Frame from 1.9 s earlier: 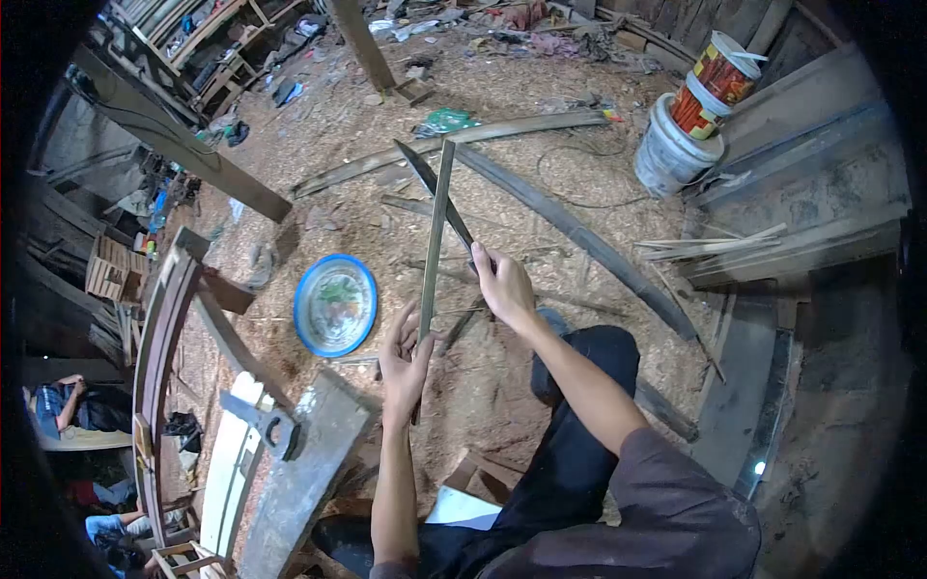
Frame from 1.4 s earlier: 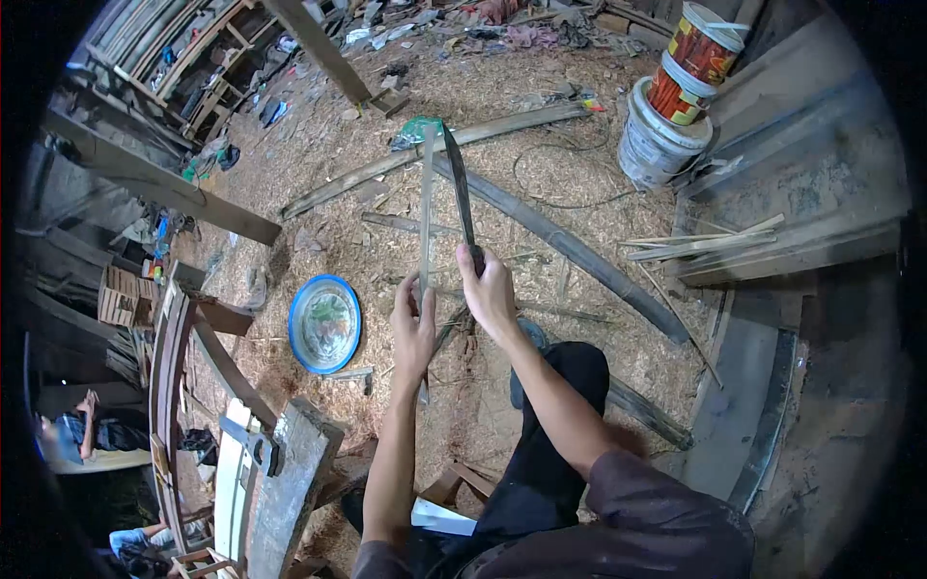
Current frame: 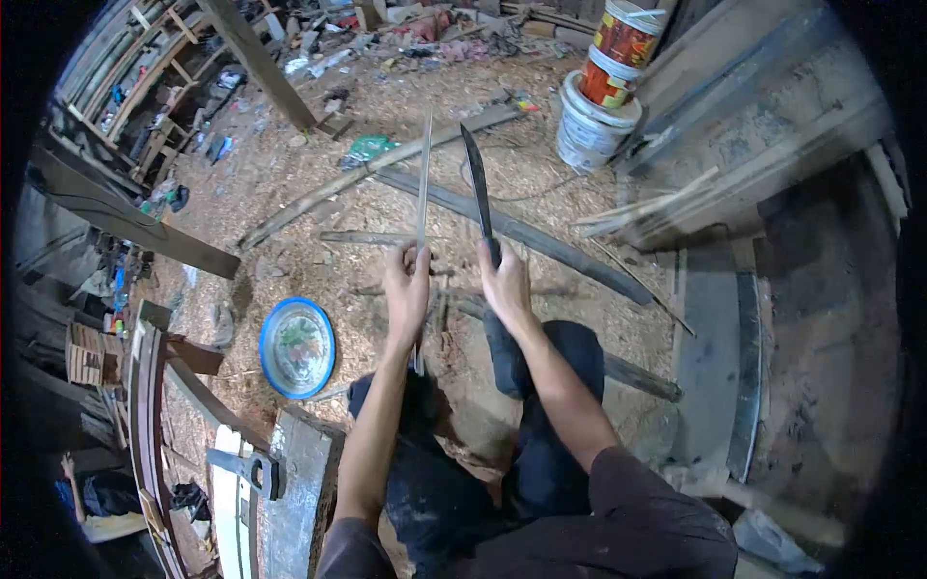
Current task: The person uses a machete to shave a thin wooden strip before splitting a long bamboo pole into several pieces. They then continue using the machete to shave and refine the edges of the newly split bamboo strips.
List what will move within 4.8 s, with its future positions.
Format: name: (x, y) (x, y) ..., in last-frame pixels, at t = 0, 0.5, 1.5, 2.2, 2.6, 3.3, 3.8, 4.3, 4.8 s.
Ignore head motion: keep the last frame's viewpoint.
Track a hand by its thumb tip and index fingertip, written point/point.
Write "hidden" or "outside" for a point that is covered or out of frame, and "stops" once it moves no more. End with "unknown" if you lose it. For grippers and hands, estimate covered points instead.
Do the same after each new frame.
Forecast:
machete with black handle: (484, 210) (543, 278) (514, 264) stops
short shaved bamboo strip: (422, 239) (506, 237) (490, 247) (535, 209) (580, 243) (611, 256) (618, 247) (626, 249) (634, 248)
left hand: (424, 249)/(418, 243) (477, 252)/(474, 242) (502, 258)/(500, 251) (593, 262)/(589, 248) (580, 246)/(573, 234) (587, 226)/(584, 214) (593, 216)/(589, 207) stops
right hand: (479, 243)/(487, 253) (528, 305)/(549, 293) (543, 280)/(544, 261) (593, 284)/(597, 282) (604, 254)/(606, 236) (634, 212)/(630, 217) (641, 208)/(640, 207) (650, 209)/(650, 216) (645, 209)/(663, 206)

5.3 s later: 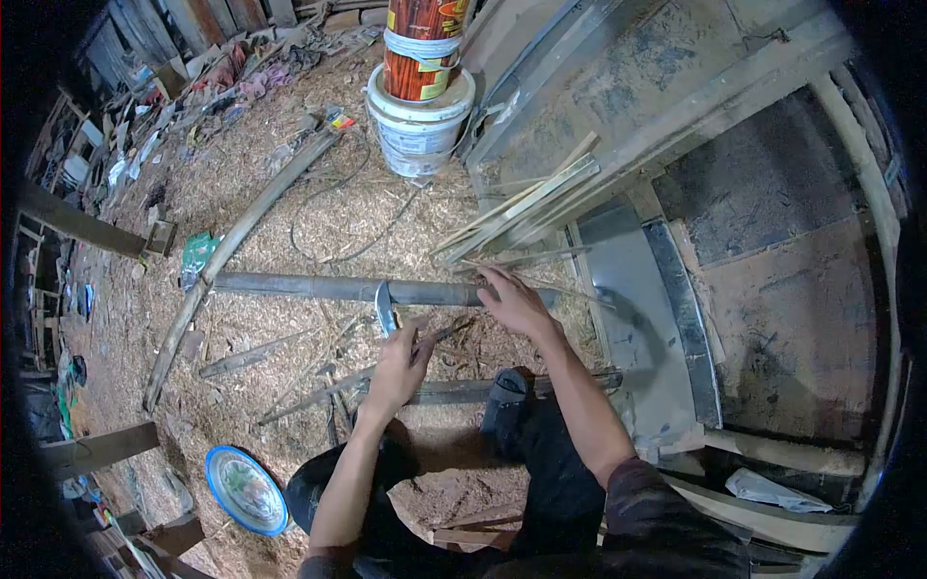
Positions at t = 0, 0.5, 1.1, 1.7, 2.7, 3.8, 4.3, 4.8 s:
machete with black handle: (387, 318) (387, 318) (387, 318) (387, 318) (387, 318) (427, 320) (383, 282) (382, 314)
long dark bamboo strip: (362, 375) (362, 375) (362, 375) (362, 375) (362, 375) (361, 378) (323, 358) (339, 428)
left hand: (431, 340)/(424, 323) (423, 390)/(412, 367) (407, 430)/(390, 403) (344, 430)/(328, 411) (362, 396)/(354, 387) (363, 381)/(359, 369) (317, 376)/(316, 357) (376, 434)/(369, 403)
right hand: (481, 290)/(484, 268) (461, 355)/(467, 322) (462, 405)/(465, 368) (402, 393)/(398, 373) (423, 336)/(420, 327) (420, 370)/(427, 370) (408, 387)/(420, 371) (419, 426)/(428, 398)

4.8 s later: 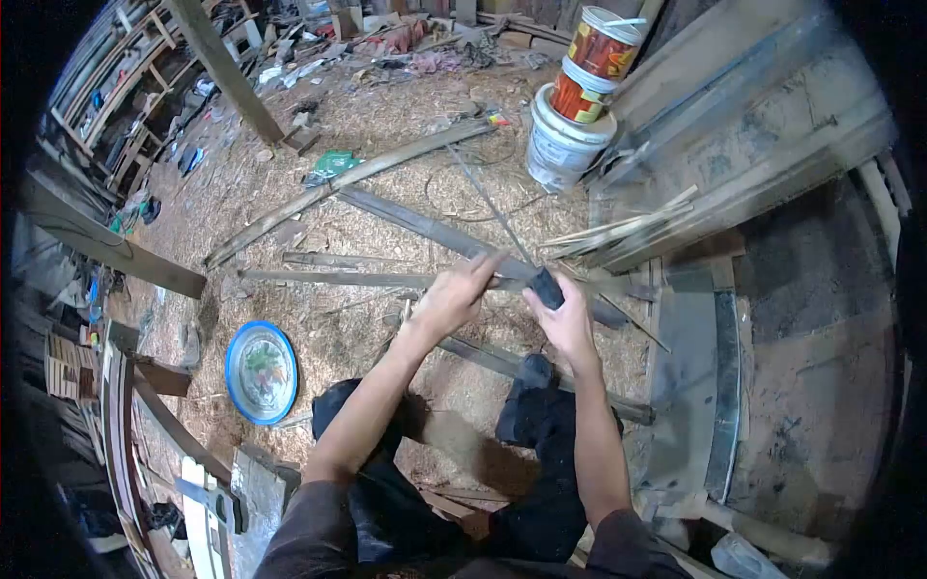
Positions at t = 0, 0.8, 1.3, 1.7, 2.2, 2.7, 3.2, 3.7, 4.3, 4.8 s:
machete with black handle: (510, 234) (539, 222) (456, 227) (457, 192) (493, 192) (496, 195) (502, 198) (471, 207) (506, 194) (505, 192)
long dark bamboo strip: (449, 282) (406, 232) (381, 227) (464, 227) (466, 220) (475, 231) (483, 229) (460, 225) (465, 233) (466, 237)
left hand: (487, 286)/(503, 249) (396, 238)/(394, 238) (391, 249)/(387, 239) (426, 269)/(422, 261) (459, 271)/(459, 261) (455, 271)/(455, 269) (461, 275)/(461, 266) (452, 247)/(448, 239) (452, 263)/(448, 257) (452, 263)/(448, 256)
right hand: (524, 291)/(538, 277) (520, 278)/(535, 286) (463, 280)/(475, 273) (436, 263)/(446, 260) (464, 264)/(479, 267) (466, 261)/(481, 266) (474, 265)/(490, 264) (458, 277)/(474, 279) (465, 256)/(472, 258) (465, 255)/(474, 258)

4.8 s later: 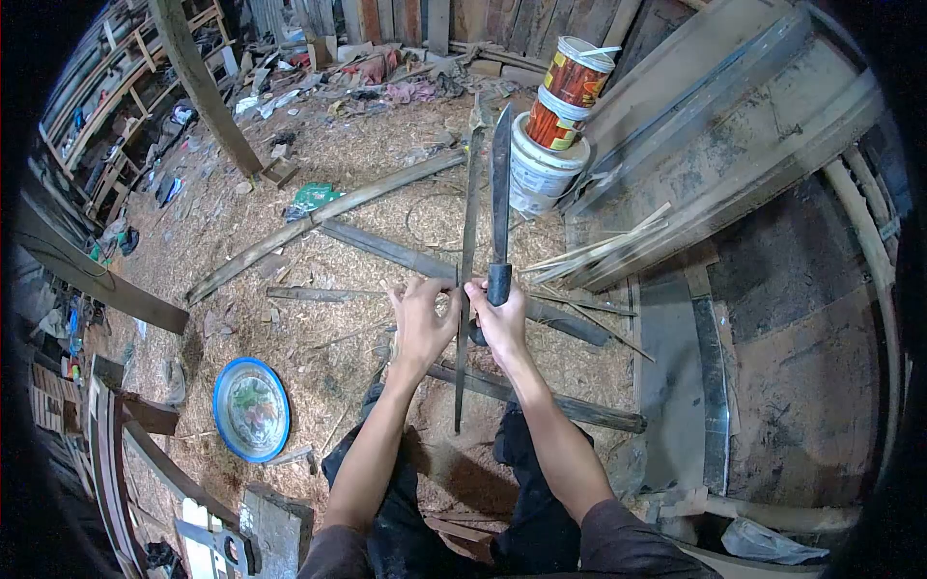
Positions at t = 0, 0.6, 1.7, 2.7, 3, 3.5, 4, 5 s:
machete with black handle: (501, 224) (500, 228) (548, 221) (487, 246) (484, 245) (489, 240) (504, 229) (498, 228)
long dark bamboo strip: (466, 268) (470, 268) (506, 259) (487, 213) (474, 220) (471, 251) (477, 257) (477, 272)
thin small bamboo stick: (456, 284) (453, 283) (456, 293) (406, 263) (406, 263) (424, 258) (443, 266) (439, 264)
left hand: (456, 294)/(451, 287) (451, 294)/(448, 285) (479, 316)/(461, 312) (421, 273)/(417, 277) (425, 272)/(417, 270) (467, 308)/(460, 305) stops
right hand: (468, 286)/(475, 287) (469, 283)/(478, 283) (504, 273)/(515, 275) (466, 305)/(470, 304) (461, 300)/(476, 302) (465, 293)/(479, 295) (473, 295)/(486, 298) (473, 295)/(486, 297)

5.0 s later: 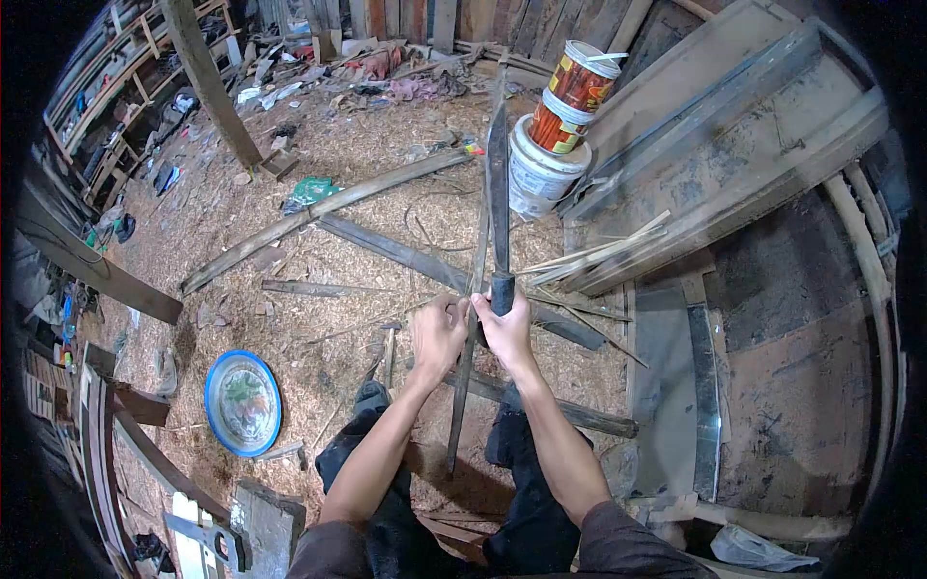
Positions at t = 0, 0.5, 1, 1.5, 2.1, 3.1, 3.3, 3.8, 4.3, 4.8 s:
machete with black handle: (501, 229) (501, 228) (494, 236) (508, 272) (502, 300) (498, 303) (498, 304) (497, 303) (491, 286) (501, 281)
long dark bamboo strip: (478, 272) (474, 276) (468, 272) (419, 271) (409, 273) (406, 276) (407, 276) (420, 278) (444, 297) (443, 319)
thin small bamboo stick: (440, 263) (441, 262) (434, 255) (380, 243) (376, 248) (372, 249) (373, 248) (388, 252) (414, 265) (417, 287)
left hand: (464, 302)/(458, 304) (455, 298)/(451, 302) (454, 301)/(452, 295) (409, 295)/(408, 290) (402, 295)/(399, 289) (399, 296)/(397, 291) (402, 296)/(398, 290) (412, 300)/(409, 296) (440, 319)/(434, 320) (436, 334)/(432, 335)
right hand: (474, 295)/(486, 297) (468, 297)/(480, 302) (481, 290)/(489, 300) (533, 317)/(548, 306) (535, 340)/(555, 321) (529, 344)/(550, 324) (529, 344)/(550, 323) (523, 341)/(543, 321) (508, 317)/(526, 300) (506, 312)/(520, 286)

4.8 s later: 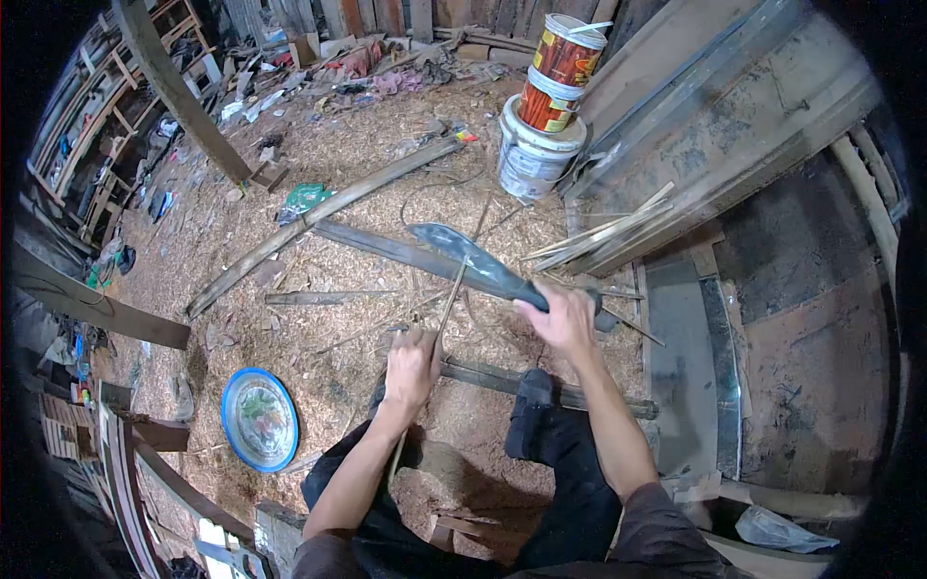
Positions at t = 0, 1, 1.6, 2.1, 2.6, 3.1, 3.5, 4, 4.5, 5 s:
machete with black handle: (500, 279) (498, 299) (496, 279) (522, 263) (504, 290) (463, 334) (466, 328) (486, 264) (502, 245) (527, 237)
long dark bamboo strip: (442, 326) (460, 330) (464, 314) (454, 299) (412, 283) (375, 289) (393, 292) (419, 302) (465, 292) (498, 291)
thin small bamboo stick: (411, 295) (441, 289) (435, 276) (421, 270) (375, 264) (328, 250) (349, 252) (384, 268) (429, 264) (466, 272)
left hand: (436, 343)/(432, 343) (450, 360)/(444, 358) (452, 334)/(448, 338) (444, 317)/(442, 314) (407, 302)/(401, 296) (372, 302)/(367, 297) (390, 311)/(387, 307) (408, 316)/(408, 315) (453, 313)/(446, 307) (470, 311)/(463, 304)
right hand: (508, 312)/(521, 282) (510, 348)/(519, 333) (506, 329)/(525, 305) (512, 318)/(527, 319) (511, 347)/(533, 333) (492, 385)/(513, 353) (492, 371)/(508, 343) (490, 316)/(512, 294) (475, 312)/(494, 310) (492, 310)/(511, 305)

